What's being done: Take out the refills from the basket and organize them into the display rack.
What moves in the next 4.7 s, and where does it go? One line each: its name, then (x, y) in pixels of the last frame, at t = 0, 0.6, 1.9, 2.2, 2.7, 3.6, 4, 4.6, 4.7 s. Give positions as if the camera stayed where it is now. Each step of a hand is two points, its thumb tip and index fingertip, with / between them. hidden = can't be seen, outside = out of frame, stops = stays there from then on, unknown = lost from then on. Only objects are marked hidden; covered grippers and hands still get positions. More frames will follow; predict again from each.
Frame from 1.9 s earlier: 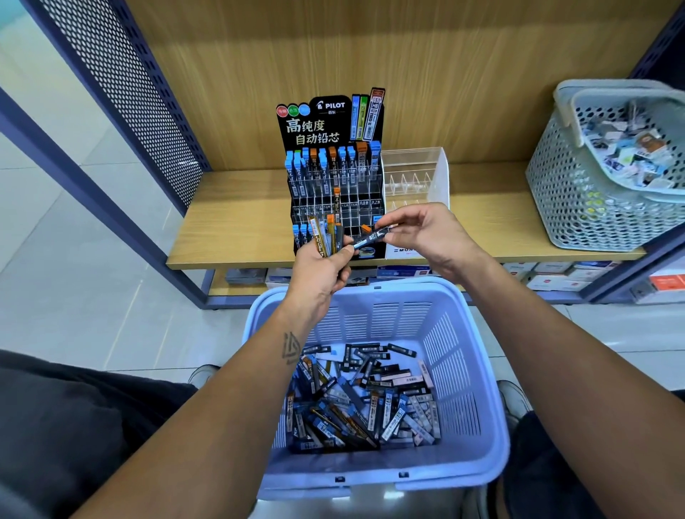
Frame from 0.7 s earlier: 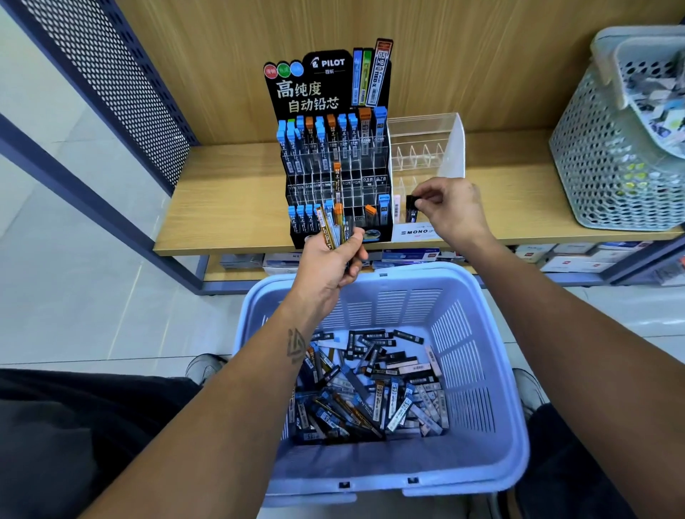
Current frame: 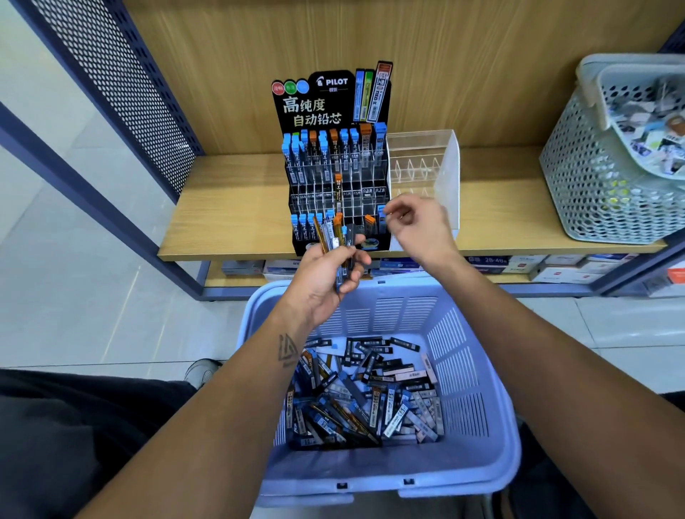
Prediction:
bunch of lead refill cases: (335, 240) (305, 248) (355, 239) (359, 240) (355, 241) (301, 258) (275, 241) (267, 216) (261, 202)
black lead refill case: hidden (332, 242) (432, 205) (425, 218) (419, 212) stops
blue-capped lead refill case: hidden hidden hidden hidden hidden (329, 254) (337, 203) (322, 182) (314, 178)
left hand: (353, 251)/(363, 248) (323, 263)/(324, 259) (372, 256)/(375, 251) (375, 260)/(379, 255) (371, 260)/(376, 256) (320, 264)/(329, 266) (295, 253)/(307, 252) (288, 224)/(290, 221) (284, 213)/(284, 213)
right hand: (382, 222)/(375, 221) (340, 229)/(337, 222) (441, 197)/(436, 188) (431, 211)/(426, 203) (432, 214)/(427, 210) (335, 235)/(335, 232) (353, 185)/(350, 176) (330, 160)/(328, 153) (322, 156)/(320, 151)

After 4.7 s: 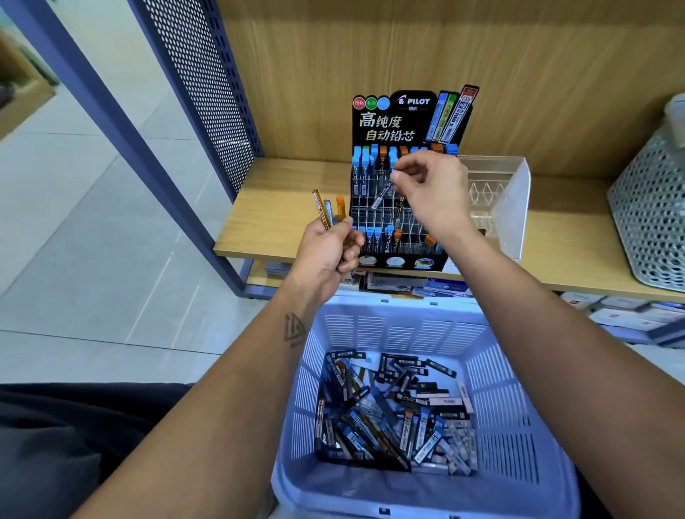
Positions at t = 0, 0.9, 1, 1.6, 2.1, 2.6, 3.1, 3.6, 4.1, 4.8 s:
bunch of lead refill cases: (329, 212) (359, 231) (359, 232) (379, 245) (392, 249) (385, 250) (356, 229) (358, 233) (400, 266) (411, 264)
blue-capped lead refill case: (383, 194) (410, 235) (408, 239) hidden hidden hidden hidden hidden hidden hidden
orange-capped lead refill case: hidden (374, 225) (375, 226) (403, 241) (431, 244) (412, 247) (410, 198) (399, 206) stops
left hand: (349, 225)/(348, 225) (373, 244)/(376, 244) (373, 244)/(378, 245) (399, 258)/(402, 258) (417, 270)/(424, 269) (401, 266)/(400, 263) (375, 243)/(382, 241) (380, 245)/(385, 244) (423, 271)/(436, 279) (432, 275)/(447, 279)
right hand: (396, 173)/(394, 168) (411, 221)/(409, 218) (409, 225)/(407, 221) (405, 227)/(403, 223) (445, 234)/(438, 222) (418, 230)/(419, 228) (418, 180)/(423, 172) (408, 194)/(405, 186) (411, 238)/(410, 234) (440, 256)/(434, 239)

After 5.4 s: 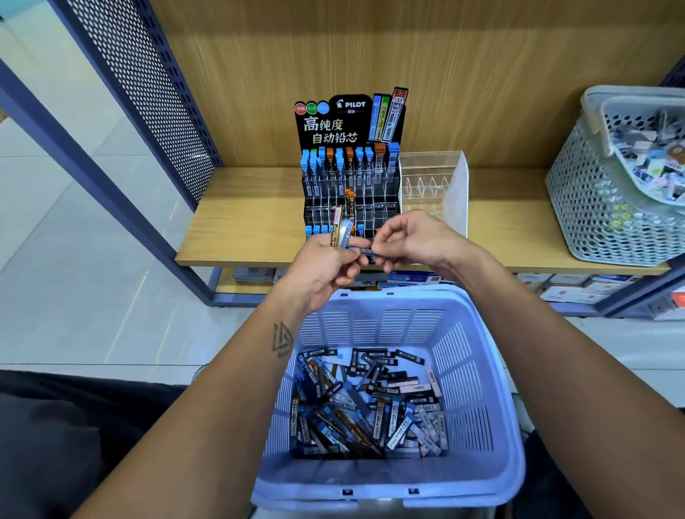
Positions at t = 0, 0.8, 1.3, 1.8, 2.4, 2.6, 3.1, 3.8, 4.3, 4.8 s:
bunch of lead refill cases: (341, 231) (313, 231) (314, 233) (317, 237) (319, 238) (319, 239) (319, 238) (346, 255) (332, 229) (330, 242)
blue-capped lead refill case: (363, 251) (364, 216) (360, 231) (360, 234) (363, 234) (363, 234) hidden hidden hidden hidden
blue-capped lead refill case: hidden hidden hidden hidden hidden hidden hidden (353, 261) (359, 253) (385, 210)
left hand: (354, 258)/(366, 249) (332, 245)/(344, 239) (334, 243)/(347, 242) (338, 247)/(351, 251) (339, 250)/(352, 254) (339, 248)/(352, 255) (339, 250)/(351, 255) (366, 270)/(383, 272) (347, 243)/(360, 246) (344, 235)/(361, 249)
right hand: (374, 251)/(375, 250) (365, 206)/(362, 194) (361, 218)/(361, 214) (363, 217)/(360, 218) (380, 233)/(376, 226) (381, 224)/(375, 215) (362, 223)/(356, 217) (358, 248)/(357, 243) (366, 257)/(370, 257) (381, 212)/(383, 200)

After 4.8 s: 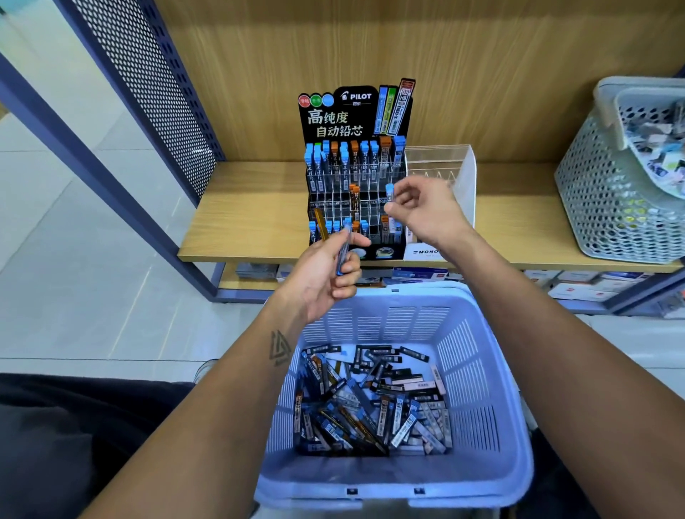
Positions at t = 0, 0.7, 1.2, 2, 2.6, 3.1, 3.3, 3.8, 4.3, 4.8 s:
blue-capped lead refill case: (391, 205) (376, 216) (373, 229) hidden hidden hidden hidden hidden hidden hidden
blue-capped lead refill case: (344, 251) (344, 257) (343, 254) (372, 245) (368, 222) (377, 223) (376, 220) hidden hidden hidden
orange-capped lead refill case: (321, 225) (318, 235) (319, 236) (320, 219) (345, 229) (317, 237) (320, 239) (342, 246) (351, 244) (347, 244)
left hand: (349, 231)/(367, 246) (344, 253)/(366, 258) (345, 253)/(362, 252) (346, 239)/(348, 228) (366, 246)/(375, 258) (336, 254)/(351, 260) (339, 253)/(353, 262) (359, 267)/(371, 280) (332, 255)/(337, 249) (333, 232)/(324, 223)
right hand: (387, 207)/(389, 195) (374, 207)/(377, 198) (373, 211)/(372, 207) (389, 270)/(380, 258) (363, 235)/(365, 234) (381, 207)/(380, 202) (378, 207)/(377, 202) (345, 229)/(336, 212) (367, 243)/(363, 234) (354, 258)/(342, 231)

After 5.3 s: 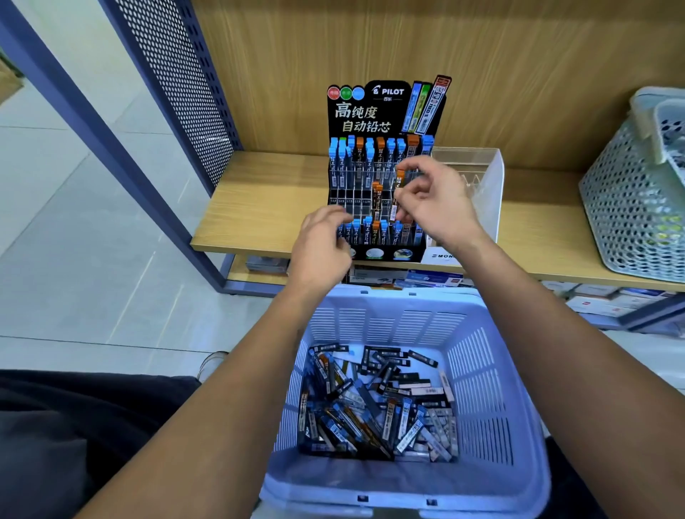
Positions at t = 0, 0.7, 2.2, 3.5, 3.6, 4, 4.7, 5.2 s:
orange-capped lead refill case: (397, 195) (376, 221) (373, 232) stops
left hand: (337, 239)/(350, 214) (346, 258)/(360, 206) (346, 260)/(360, 213) (345, 451)/(352, 386) (342, 441)/(358, 394) (337, 437)/(362, 394) (349, 435)/(355, 399) (356, 426)/(360, 412)
right hand: (401, 195)/(397, 171) (379, 210)/(375, 199) (379, 222)/(374, 216) (373, 430)/(362, 371) (377, 434)/(365, 375) (398, 421)/(379, 367) (391, 414)/(375, 368) (391, 410)/(379, 366)

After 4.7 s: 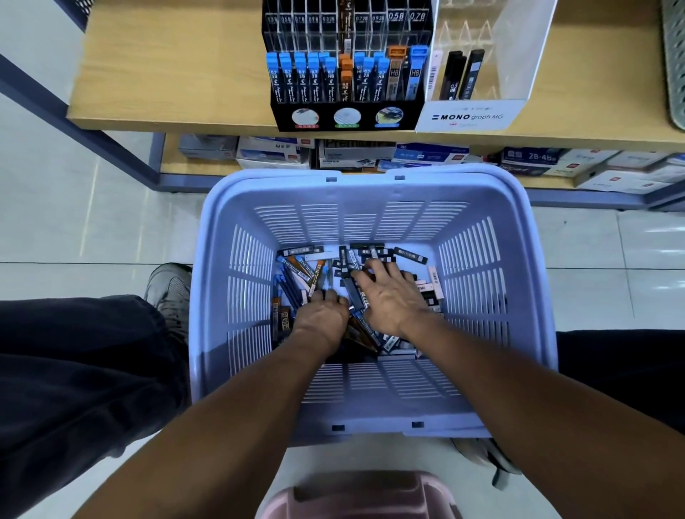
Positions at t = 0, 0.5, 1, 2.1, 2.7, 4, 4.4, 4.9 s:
bunch of lead refill cases: hidden hidden hidden (340, 283) (345, 285) (329, 269) (314, 249) (306, 184)
pale pink lead refill case: hidden hidden hidden hidden hidden (340, 286) (338, 266) (399, 172)
left hand: (329, 338)/(336, 302) (337, 331)/(341, 316) (328, 310)/(305, 247) (337, 292)/(325, 272) (335, 293)/(331, 274) (340, 260)/(345, 264) (322, 214)/(323, 234) (343, 133)/(332, 152)
right hand: (374, 316)/(356, 270) (374, 312)/(361, 268) (372, 296)/(369, 259) (371, 297)/(367, 261) (374, 297)/(368, 263) (344, 287)/(340, 293) (331, 290)/(331, 268) (402, 195)/(390, 186)

